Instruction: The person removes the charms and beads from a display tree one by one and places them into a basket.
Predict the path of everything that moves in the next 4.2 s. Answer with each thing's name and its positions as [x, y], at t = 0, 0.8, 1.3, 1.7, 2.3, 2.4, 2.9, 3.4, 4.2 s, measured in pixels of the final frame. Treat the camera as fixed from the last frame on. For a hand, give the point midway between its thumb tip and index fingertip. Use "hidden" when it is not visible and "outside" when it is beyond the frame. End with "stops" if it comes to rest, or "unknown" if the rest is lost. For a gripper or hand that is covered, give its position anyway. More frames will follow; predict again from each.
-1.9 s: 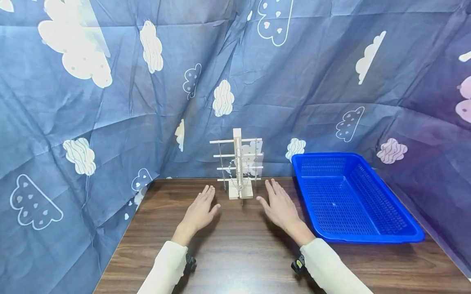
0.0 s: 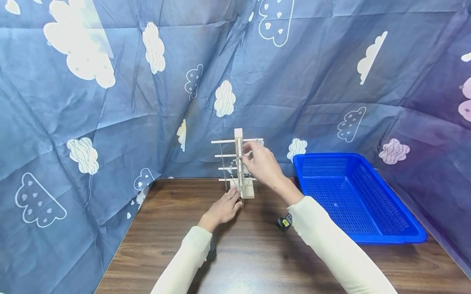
thin silver chain necklace: [242, 176] [242, 176] [242, 176] [242, 177] [242, 177] [242, 177] [243, 177] [250, 174] [270, 164]
right hand: [250, 152] [249, 151] [250, 152] [251, 152] [250, 152] [250, 152] [251, 152] [257, 146] [279, 133]

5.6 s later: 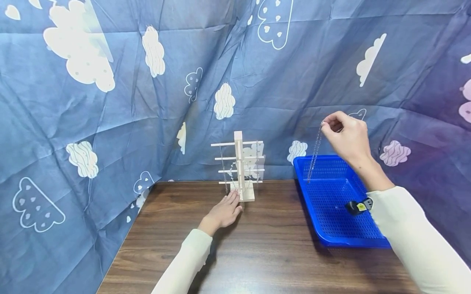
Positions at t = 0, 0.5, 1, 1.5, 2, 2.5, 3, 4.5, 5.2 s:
thin silver chain necklace: [315, 154] [324, 156] [327, 157] [328, 162] [327, 171] [325, 177] [324, 184] [322, 194] [322, 194]
right hand: [333, 123] [342, 124] [346, 127] [346, 136] [345, 145] [341, 154] [339, 163] [331, 178] [318, 167]

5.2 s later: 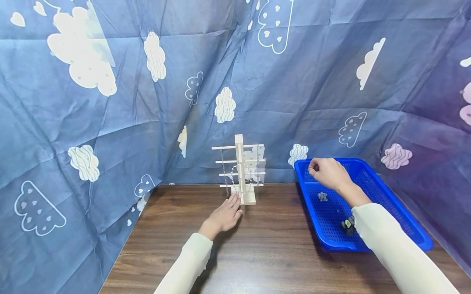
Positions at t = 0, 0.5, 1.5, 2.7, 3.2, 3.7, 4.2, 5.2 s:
right hand: [318, 170] [303, 165] [269, 162] [252, 167] [253, 167] [252, 168] [252, 170] [252, 173]

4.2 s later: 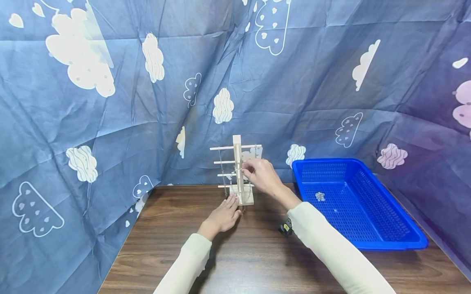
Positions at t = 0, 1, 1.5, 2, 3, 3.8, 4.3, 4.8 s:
white beaded necklace: [241, 181] [242, 187] [244, 185] [250, 181] [251, 182] [268, 170] [283, 166] [296, 161]
right hand: [250, 170] [250, 173] [253, 171] [261, 165] [261, 164] [280, 151] [297, 145] [312, 139]

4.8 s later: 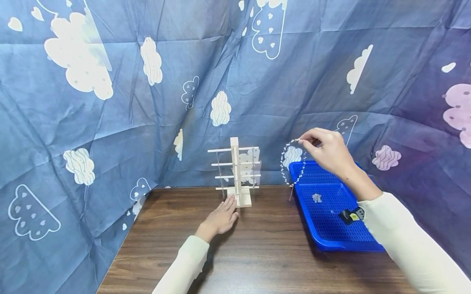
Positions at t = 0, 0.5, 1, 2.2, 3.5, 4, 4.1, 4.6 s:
white beaded necklace: [293, 163] [308, 156] [322, 158] [332, 185] [328, 194] stops
right hand: [308, 141] [325, 133] [340, 137] [346, 167] [347, 181] [348, 183] [348, 183] [339, 178]

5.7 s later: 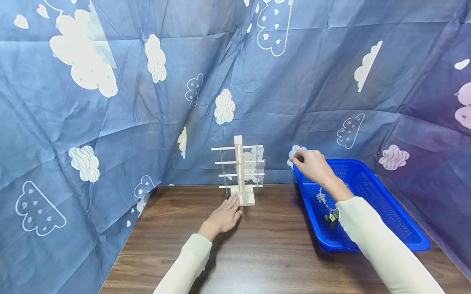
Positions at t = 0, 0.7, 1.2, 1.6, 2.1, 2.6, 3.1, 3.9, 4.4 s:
right hand: [299, 161] [275, 158] [267, 153] [264, 152] [263, 155] [266, 157] [266, 152] stops

